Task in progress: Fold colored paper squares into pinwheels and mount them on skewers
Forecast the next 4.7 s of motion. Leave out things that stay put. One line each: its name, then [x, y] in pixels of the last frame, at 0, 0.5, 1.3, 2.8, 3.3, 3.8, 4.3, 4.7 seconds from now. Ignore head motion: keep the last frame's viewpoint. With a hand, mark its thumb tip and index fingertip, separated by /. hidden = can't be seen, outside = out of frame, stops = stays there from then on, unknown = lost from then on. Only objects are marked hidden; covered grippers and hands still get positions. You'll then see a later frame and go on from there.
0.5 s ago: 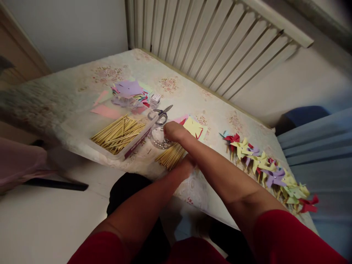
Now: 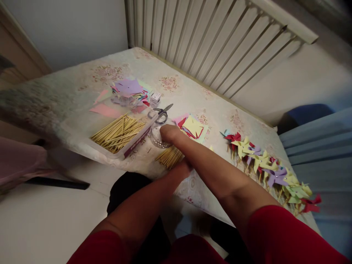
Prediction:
yellow paper pinwheel: hidden [201, 158] [212, 171] [209, 166] [232, 178] [247, 188] [257, 195] [281, 212]
silver thumbtack: hidden [176, 121] hidden hidden hidden hidden [268, 200] [290, 225]
right hand: [165, 139]/[164, 136] [179, 122]/[178, 126] [229, 194]/[227, 195] [226, 190]/[223, 188] [228, 190]/[223, 188] [229, 192]/[225, 191] [270, 204]/[264, 203] [295, 227]/[293, 232]

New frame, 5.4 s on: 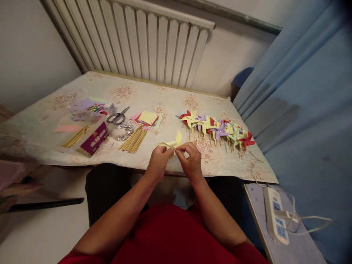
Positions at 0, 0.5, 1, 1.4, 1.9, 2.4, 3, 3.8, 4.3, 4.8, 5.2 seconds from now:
left hand: [175, 148]/[170, 154] [175, 148]/[172, 153] [176, 148]/[172, 154] [176, 149]/[174, 153] [176, 150]/[174, 154] [175, 149]/[172, 154] [173, 150]/[174, 153] [170, 152]/[172, 155] stops

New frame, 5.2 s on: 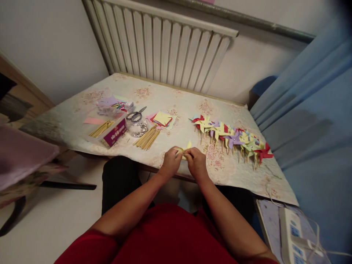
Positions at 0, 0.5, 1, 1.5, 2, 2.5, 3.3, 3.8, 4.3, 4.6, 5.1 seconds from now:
right hand: [186, 153]/[185, 157] [186, 154]/[185, 158] [186, 154]/[184, 157] [185, 155]/[184, 157] [185, 155]/[184, 157] [185, 155]/[183, 157] [184, 155]/[184, 157] [184, 156]/[184, 158] [185, 154]/[188, 148] [184, 155]/[184, 152] [185, 156]/[184, 152]

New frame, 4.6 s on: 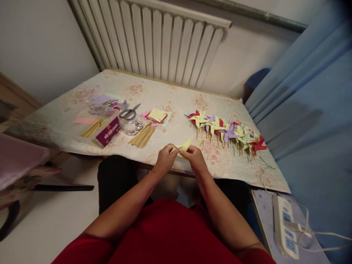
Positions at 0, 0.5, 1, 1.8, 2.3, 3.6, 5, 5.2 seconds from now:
yellow paper pinwheel: [181, 147] [182, 147] [183, 148] [184, 150] [183, 150] [189, 154] [192, 158] [193, 158]
left hand: [177, 150]/[178, 152] [179, 150]/[177, 152] [179, 152]/[177, 153] [181, 154]/[181, 153] [183, 152]/[179, 154] [152, 145]/[154, 143] [168, 149]/[168, 149] [167, 150]/[168, 151]
right hand: [179, 151]/[179, 148] [180, 152]/[179, 148] [180, 153]/[179, 149] [181, 152]/[180, 149] [182, 152]/[181, 150] [187, 155]/[187, 152] [191, 158]/[190, 155] [192, 159]/[192, 157]

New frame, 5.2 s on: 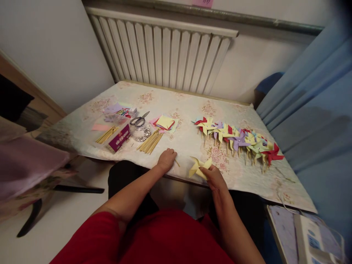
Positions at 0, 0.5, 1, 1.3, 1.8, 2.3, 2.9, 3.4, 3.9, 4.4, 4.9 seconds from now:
bamboo skewer: [175, 160] [174, 150] [174, 152] [173, 151] [173, 154] [172, 156] [173, 159] [173, 159] [173, 160] [172, 161] [171, 165]
left hand: [174, 157]/[175, 157] [172, 153]/[172, 152] [177, 152]/[176, 150] [177, 149]/[173, 152] [177, 150]/[175, 152] [176, 150]/[175, 152] [178, 149]/[178, 150] [178, 148]/[178, 151] [178, 150]/[179, 151] [177, 149]/[177, 153] [178, 150]/[179, 152]

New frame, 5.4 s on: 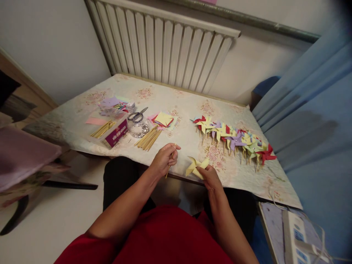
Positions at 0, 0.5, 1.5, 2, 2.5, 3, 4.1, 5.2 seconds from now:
yellow paper pinwheel: [197, 166] [197, 166] [197, 166] [197, 166] [198, 166] [199, 167] [196, 167] [207, 157]
bamboo skewer: [171, 162] [170, 162] [171, 162] [171, 157] [174, 149] [176, 151] [174, 151] [178, 156]
left hand: [178, 146]/[179, 149] [178, 146]/[179, 149] [178, 146]/[179, 151] [173, 147]/[173, 146] [168, 149]/[168, 143] [174, 151]/[175, 153] [179, 149]/[177, 148] [183, 149]/[183, 151]
right hand: [196, 167]/[195, 164] [196, 167]/[195, 165] [196, 167]/[196, 165] [196, 168]/[196, 165] [197, 167]/[197, 165] [198, 167]/[198, 166] [196, 168]/[196, 167] [207, 159]/[208, 156]

